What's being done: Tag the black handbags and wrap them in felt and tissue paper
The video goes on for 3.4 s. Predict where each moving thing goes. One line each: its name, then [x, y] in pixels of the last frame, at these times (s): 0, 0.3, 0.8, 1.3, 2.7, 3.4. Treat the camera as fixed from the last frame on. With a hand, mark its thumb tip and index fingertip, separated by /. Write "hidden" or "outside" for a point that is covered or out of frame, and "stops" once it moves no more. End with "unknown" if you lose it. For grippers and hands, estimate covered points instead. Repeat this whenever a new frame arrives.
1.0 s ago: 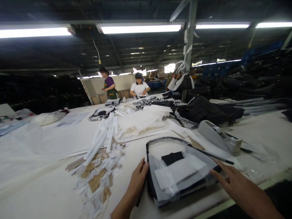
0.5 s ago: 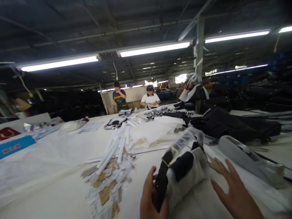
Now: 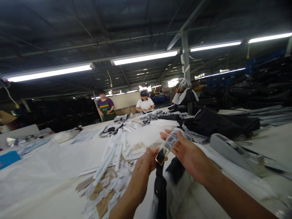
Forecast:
black handbag in protective wrapping: [172, 182] [172, 185] [171, 186] [173, 187] [181, 186] [180, 172]
left hand: [149, 149]/[163, 150] [167, 141]/[171, 147] [166, 140]/[169, 133] [164, 142]/[167, 129] [159, 170]/[164, 166] [166, 161]/[168, 172]
right hand: [178, 130]/[167, 130] [172, 132]/[163, 130] [172, 130]/[162, 128] [175, 131]/[162, 128] [163, 174]/[162, 152] [188, 164]/[181, 162]

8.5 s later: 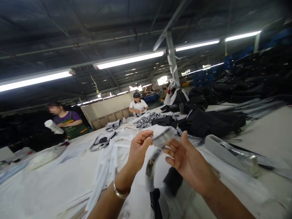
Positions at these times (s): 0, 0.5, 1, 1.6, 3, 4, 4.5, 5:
black handbag in protective wrapping: [170, 189] [178, 208] [179, 216] [188, 205] outside outside outside outside
rolled strap in clear plastic: [163, 136] [183, 173] [164, 170] [176, 169] [159, 180] [174, 189] [172, 189] [179, 187]
brown and white paper strip: hidden hidden hidden hidden [176, 186] [173, 204] [171, 200] [176, 204]
left hand: [151, 136]/[152, 132] [156, 151]/[160, 160] [168, 161]/[162, 155] [172, 165]/[175, 168] [160, 180]/[160, 174] [171, 203]/[172, 188] [174, 203]/[162, 178] [185, 208]/[174, 195]
right hand: [180, 132]/[166, 136] [189, 170]/[185, 179] [169, 165]/[166, 174] [186, 162]/[184, 168] [186, 193]/[185, 199] [177, 198]/[165, 190] [187, 192]/[169, 192] [181, 204]/[178, 201]

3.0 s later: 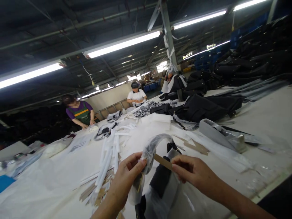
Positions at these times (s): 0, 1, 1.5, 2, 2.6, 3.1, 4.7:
black handbag in protective wrapping: [158, 187] [159, 203] [159, 203] [165, 203] [169, 209] [170, 201] hidden
rolled strap in clear plastic: [148, 158] [158, 163] [157, 163] [163, 162] [163, 162] [162, 159] hidden
brown and white paper strip: [163, 162] [156, 174] [155, 171] [160, 174] [158, 172] [157, 170] hidden
left hand: [148, 158]/[150, 154] [155, 173]/[158, 163] [156, 173]/[150, 156] [164, 176]/[158, 168] [157, 177]/[157, 170] [157, 184]/[159, 169] unknown
right hand: [171, 167]/[171, 171] [158, 169]/[152, 164] [167, 164]/[155, 166] [164, 174]/[163, 172] [161, 171]/[164, 176] [159, 172]/[162, 176] unknown

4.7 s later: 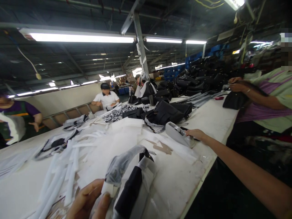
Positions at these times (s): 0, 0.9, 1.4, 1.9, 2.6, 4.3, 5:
black handbag in protective wrapping: hidden [129, 200] outside outside outside [128, 216] [128, 216]
rolled strap in clear plastic: hidden [114, 174] [113, 179] [118, 177] [115, 182] hidden hidden
brown and white paper strip: hidden [107, 191] [114, 196] [120, 194] [118, 198] hidden hidden

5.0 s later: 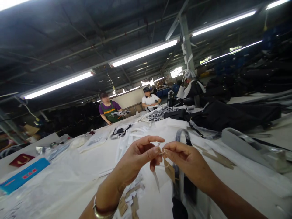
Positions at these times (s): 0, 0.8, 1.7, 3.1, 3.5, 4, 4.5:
brown hang tag with string: [169, 170] [185, 172] [199, 179] [208, 209] [202, 202] [180, 188] hidden
left hand: [161, 148]/[164, 142] [173, 143]/[174, 136] [194, 141]/[201, 138] [175, 184]/[176, 189] [157, 189]/[161, 189] [171, 205]/[172, 186] [175, 194]/[180, 197]
right hand: [163, 151]/[162, 154] [177, 171]/[170, 151] [226, 166]/[203, 142] [185, 185]/[180, 182] [199, 208]/[198, 201] [180, 191]/[172, 166] [179, 190]/[166, 163]

